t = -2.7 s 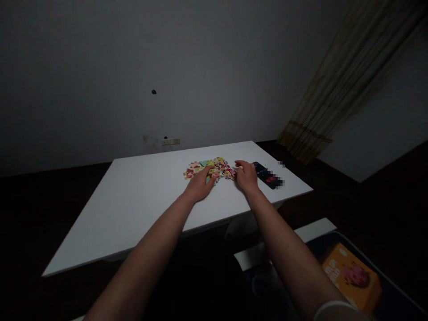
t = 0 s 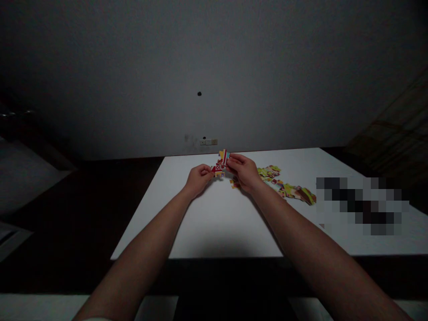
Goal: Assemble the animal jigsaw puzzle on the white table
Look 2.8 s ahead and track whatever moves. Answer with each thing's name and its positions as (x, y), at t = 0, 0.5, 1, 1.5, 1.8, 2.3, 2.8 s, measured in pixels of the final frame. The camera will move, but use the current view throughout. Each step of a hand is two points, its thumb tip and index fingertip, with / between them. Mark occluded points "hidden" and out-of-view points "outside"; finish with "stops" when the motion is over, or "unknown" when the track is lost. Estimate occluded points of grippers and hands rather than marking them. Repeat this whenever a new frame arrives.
blue and yellow jigsaw piece with red stripe: (225, 157) (222, 160) (219, 163) (221, 165) (226, 175) (221, 178) (223, 174)
left hand: (216, 176)/(213, 176) (217, 178)/(214, 177) (220, 177)/(216, 176) (218, 175)/(218, 173) (213, 170)/(213, 169) (221, 176)/(219, 174) (223, 179)/(220, 183)
right hand: (227, 162)/(228, 157) (224, 165)/(227, 160) (223, 166)/(224, 161) (225, 166)/(226, 161) (227, 169)/(225, 158) (221, 171)/(221, 163) (222, 172)/(219, 164)

